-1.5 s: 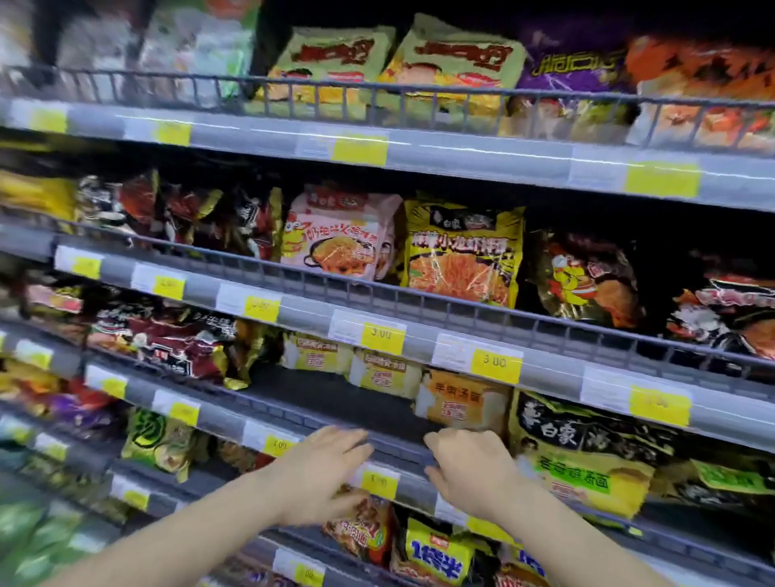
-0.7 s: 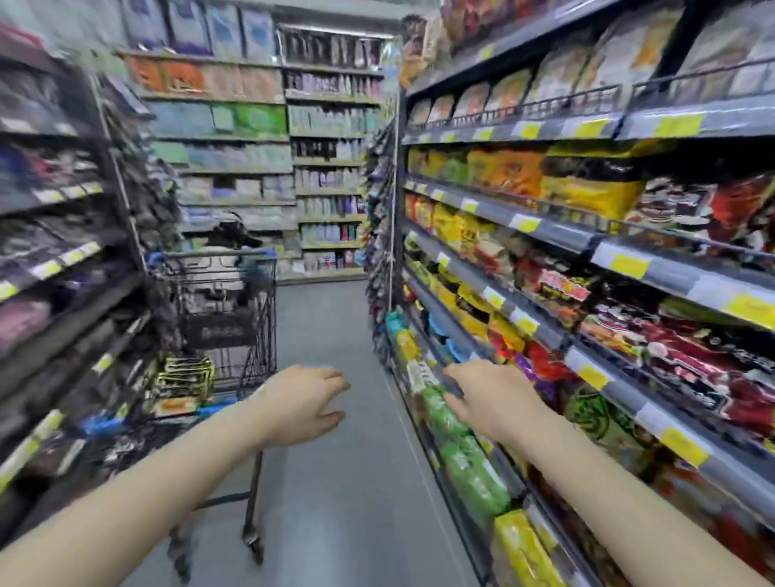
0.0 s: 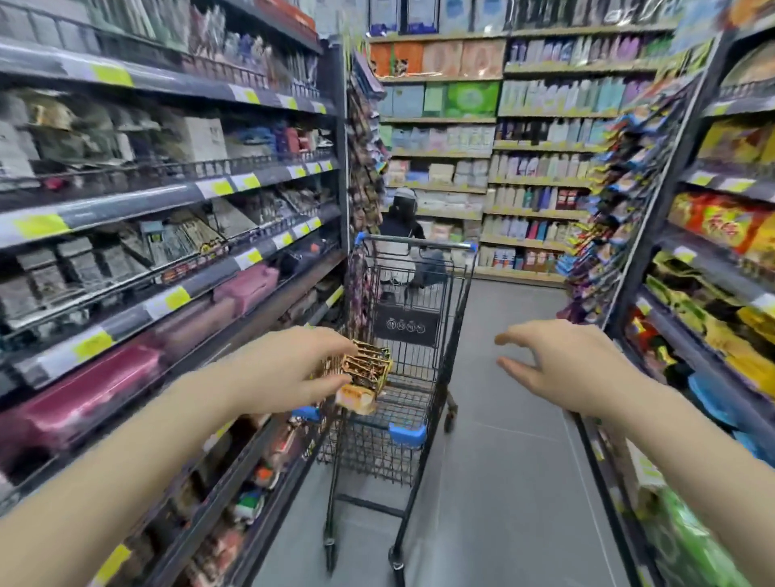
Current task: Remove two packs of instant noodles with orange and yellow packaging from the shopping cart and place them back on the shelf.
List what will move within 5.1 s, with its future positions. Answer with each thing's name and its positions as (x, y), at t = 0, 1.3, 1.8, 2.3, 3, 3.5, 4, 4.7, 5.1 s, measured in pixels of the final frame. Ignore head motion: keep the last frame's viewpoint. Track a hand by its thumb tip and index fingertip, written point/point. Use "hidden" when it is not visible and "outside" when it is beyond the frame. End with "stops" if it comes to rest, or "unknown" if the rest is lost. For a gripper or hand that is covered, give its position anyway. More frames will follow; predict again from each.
orange and yellow instant noodle pack: (355, 397) (355, 397) (355, 397) (356, 392) (391, 335) (398, 332) (401, 331) (427, 291) (450, 248)
orange and yellow instant noodle pack: hidden (358, 365) (358, 365) (358, 365) (359, 366) (361, 386) (370, 386) (375, 316) (390, 257)
left hand: (359, 375)/(365, 350) (344, 322)/(349, 324) (342, 342)/(346, 347) (340, 348)/(343, 353) (356, 363)/(354, 364) (354, 380)/(343, 373) (362, 381)/(356, 373) (366, 303)/(359, 309) (375, 246)/(379, 248)
right hand: (491, 348)/(482, 330) (367, 312)/(369, 309) (364, 383)/(379, 382) (355, 390)/(364, 389) (395, 331)/(396, 330) (403, 328)/(404, 327) (406, 326)/(407, 324) (434, 285)/(433, 287) (456, 236)/(464, 246)

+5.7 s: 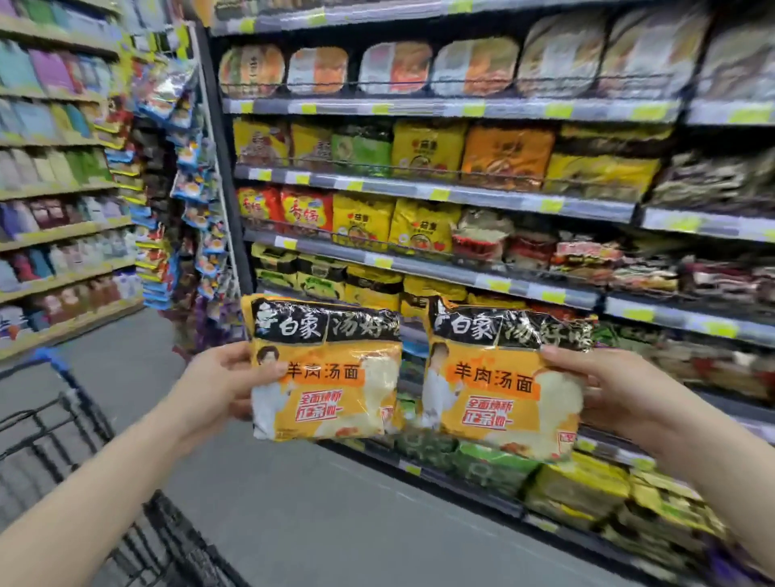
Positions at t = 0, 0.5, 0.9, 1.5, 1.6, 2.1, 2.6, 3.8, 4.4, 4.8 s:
orange and yellow instant noodle pack: (506, 381) outside outside outside outside outside outside outside outside outside
orange and yellow instant noodle pack: (325, 369) (765, 383) outside outside outside outside outside outside outside outside
left hand: (293, 377)/(289, 357) (714, 366)/(688, 356) outside outside outside outside outside outside outside outside
right hand: (533, 354)/(530, 367) outside outside outside outside outside outside outside outside outside

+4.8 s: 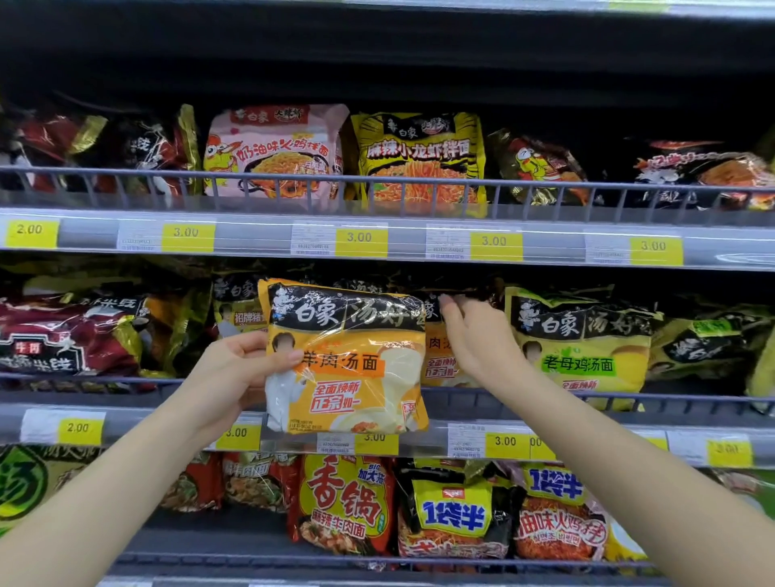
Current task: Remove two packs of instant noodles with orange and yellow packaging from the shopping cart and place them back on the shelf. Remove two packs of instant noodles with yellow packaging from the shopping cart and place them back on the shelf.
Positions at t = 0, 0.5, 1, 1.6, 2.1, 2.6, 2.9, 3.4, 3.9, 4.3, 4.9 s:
orange and yellow instant noodle pack: (345, 358) (386, 357) (436, 327) (439, 342) (445, 345) (454, 326) (454, 326) (454, 326) hidden hidden hidden
left hand: (307, 356)/(293, 338) (348, 337)/(345, 345) (352, 397)/(345, 352) (342, 430)/(342, 362) (340, 433)/(342, 361) (340, 432)/(341, 365) (289, 389)/(298, 347) (70, 357)/(88, 332) unknown
right hand: (444, 294)/(451, 331) (427, 343)/(427, 348) (472, 312)/(474, 313) (466, 328)/(493, 323) (512, 343)/(502, 336) (454, 386)/(457, 346) (420, 403)/(417, 371) (190, 303)/(195, 303) outside unknown

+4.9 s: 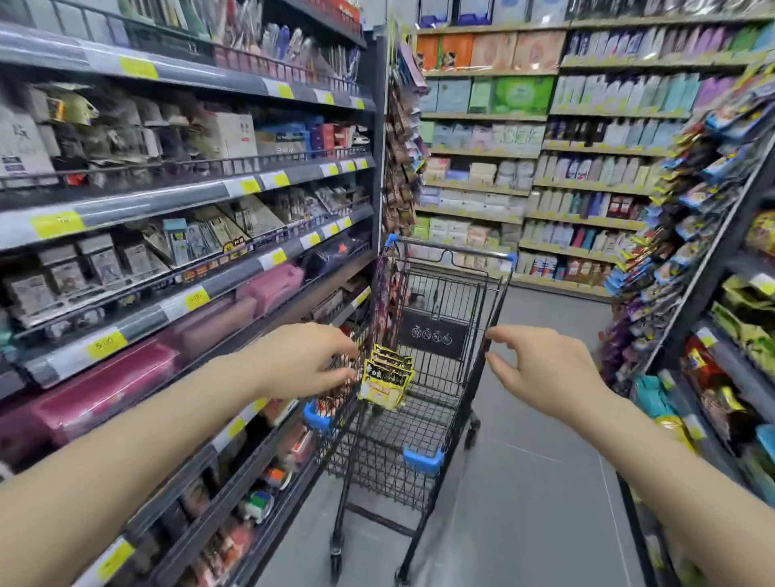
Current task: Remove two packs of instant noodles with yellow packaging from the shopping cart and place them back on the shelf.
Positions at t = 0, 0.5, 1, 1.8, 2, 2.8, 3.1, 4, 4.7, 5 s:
yellow instant noodle pack: (384, 384) (384, 384) (384, 384) (384, 384) (384, 384) (381, 379) (398, 359) (432, 348) (431, 345) (436, 331)
yellow instant noodle pack: (390, 368) (390, 368) (390, 368) (390, 368) (390, 368) (390, 368) (390, 368) (387, 377) (394, 379) (400, 354)
left hand: (358, 362)/(365, 345) (345, 279)/(344, 279) (371, 285)/(376, 285) (373, 333)/(369, 340) (366, 342)/(364, 347) (365, 348)/(361, 354) (357, 362)/(357, 355) (381, 373)/(371, 366) (390, 370)/(385, 368) (395, 346)/(394, 343)
right hand: (486, 344)/(479, 323) (410, 267)/(409, 261) (420, 284)/(423, 281) (408, 365)/(411, 365) (396, 377)/(403, 378) (383, 379)/(392, 379) (404, 355)/(407, 358) (439, 344)/(440, 347) (438, 343)/(440, 343) (443, 327)/(445, 329)

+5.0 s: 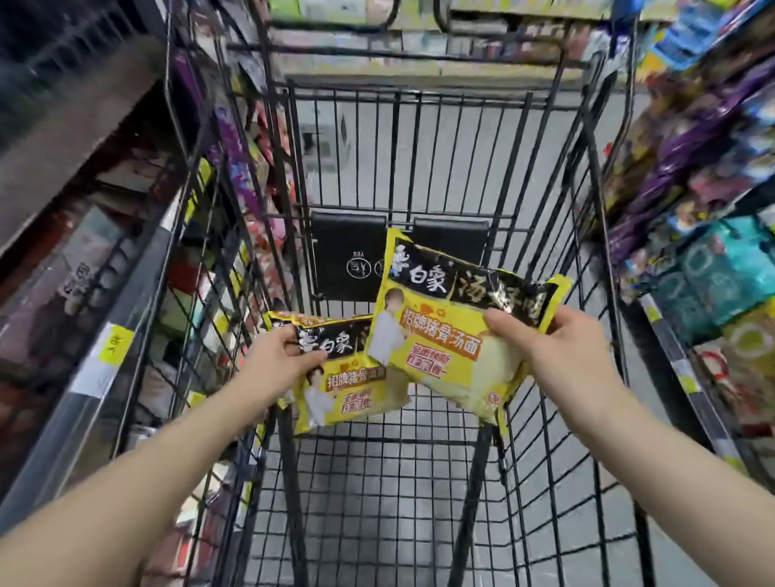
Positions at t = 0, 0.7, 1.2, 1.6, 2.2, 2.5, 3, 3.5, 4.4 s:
yellow instant noodle pack: (345, 373) outside hidden hidden hidden hidden hidden hidden hidden

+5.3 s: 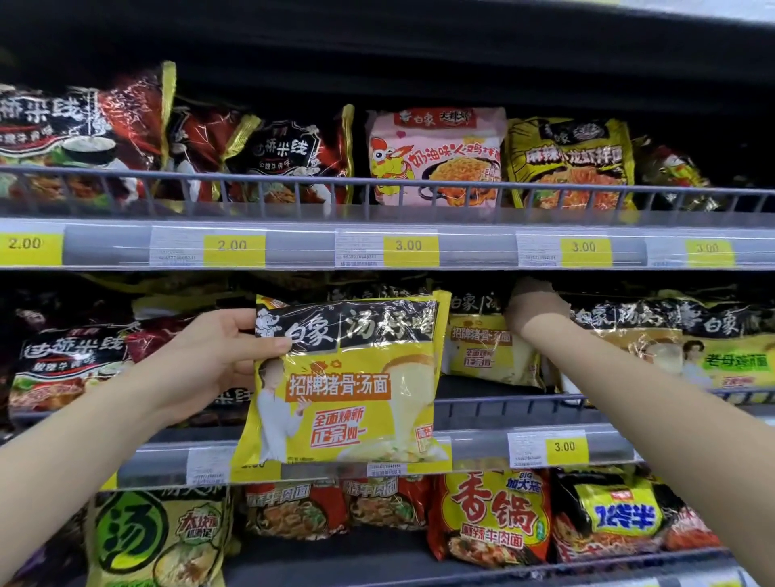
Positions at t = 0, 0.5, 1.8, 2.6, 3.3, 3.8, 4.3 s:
yellow instant noodle pack: (348, 379) (361, 371) (407, 326) (372, 331) stops
left hand: (296, 356)/(306, 340) (313, 347)/(313, 332) (357, 422)/(356, 382) (343, 429)/(334, 407) (344, 437)/(364, 377) (232, 430)/(267, 397) unknown
right hand: (522, 313)/(525, 301) (504, 318)/(500, 291) (440, 317)/(447, 315) (401, 323)/(413, 333) (431, 354)/(425, 343) (423, 423)/(398, 374) outside/(80, 521)

